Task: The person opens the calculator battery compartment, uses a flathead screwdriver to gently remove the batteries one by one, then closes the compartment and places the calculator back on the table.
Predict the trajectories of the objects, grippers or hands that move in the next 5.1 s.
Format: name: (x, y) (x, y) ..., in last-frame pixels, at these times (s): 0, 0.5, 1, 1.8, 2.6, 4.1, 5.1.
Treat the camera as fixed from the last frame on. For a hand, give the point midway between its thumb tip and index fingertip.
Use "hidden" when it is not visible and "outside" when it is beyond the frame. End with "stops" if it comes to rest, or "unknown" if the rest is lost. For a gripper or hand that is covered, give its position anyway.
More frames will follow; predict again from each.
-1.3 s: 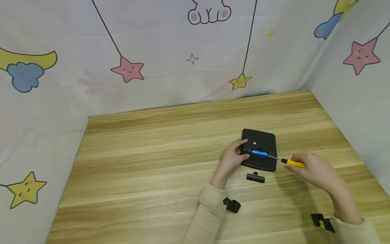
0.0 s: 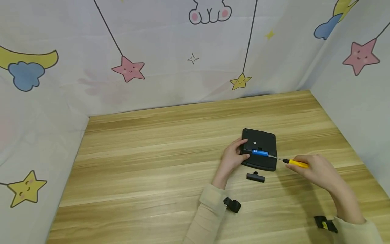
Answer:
yellow-handled screwdriver: (291, 162) (288, 162) (294, 158) (298, 158) (296, 164) (296, 168) (296, 169)
right hand: (283, 165) (279, 164) (286, 162) (288, 157) (287, 164) (288, 168) (288, 169)

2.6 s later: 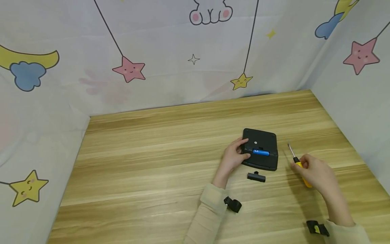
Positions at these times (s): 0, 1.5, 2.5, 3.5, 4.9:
yellow-handled screwdriver: (299, 164) (298, 167) (298, 169) (299, 169) (303, 181)
right hand: (289, 164) (289, 168) (289, 169) (289, 169) (282, 159)

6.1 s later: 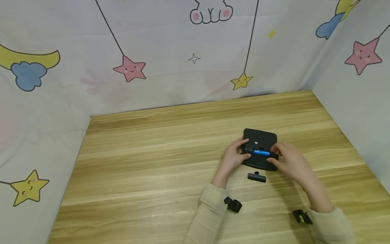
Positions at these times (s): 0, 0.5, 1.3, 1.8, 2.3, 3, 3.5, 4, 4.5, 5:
blue battery: (262, 152) (262, 152) (262, 152) (262, 152) (262, 152) (262, 153) (263, 154) (270, 158) (275, 161) (279, 164)
right hand: (265, 156) (263, 155) (262, 154) (261, 155) (259, 155) (256, 154) (257, 155) (262, 159) (267, 162) (271, 165)

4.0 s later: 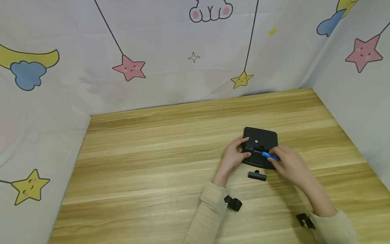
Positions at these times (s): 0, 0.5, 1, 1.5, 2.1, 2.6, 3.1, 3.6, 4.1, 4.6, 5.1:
blue battery: (271, 157) (275, 160) (279, 162) (282, 166) (283, 168) (284, 171) (284, 171) (284, 171) (284, 171) (287, 170) (287, 170)
right hand: (263, 158) (268, 161) (271, 163) (275, 167) (276, 169) (277, 172) (278, 172) (278, 170) (277, 168) (277, 166) (268, 167)

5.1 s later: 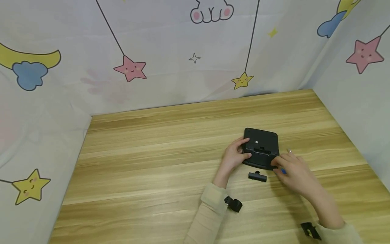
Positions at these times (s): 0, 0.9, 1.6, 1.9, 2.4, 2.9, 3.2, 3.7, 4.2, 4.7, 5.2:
small black battery cover: (258, 177) (258, 177) (257, 176) (256, 177) (257, 178) (257, 178) (259, 175) (262, 163) (265, 155) (262, 150) (259, 151)
right hand: (268, 168) (254, 173) (253, 175) (252, 174) (253, 177) (254, 176) (256, 173) (259, 163) (262, 156) (260, 151) (257, 152)

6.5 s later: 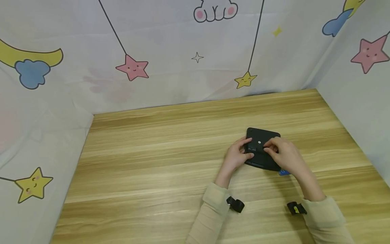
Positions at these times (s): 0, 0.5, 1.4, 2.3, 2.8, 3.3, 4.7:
right hand: (260, 148) (260, 149) (260, 149) (262, 150) (275, 151) (275, 151) (277, 148)

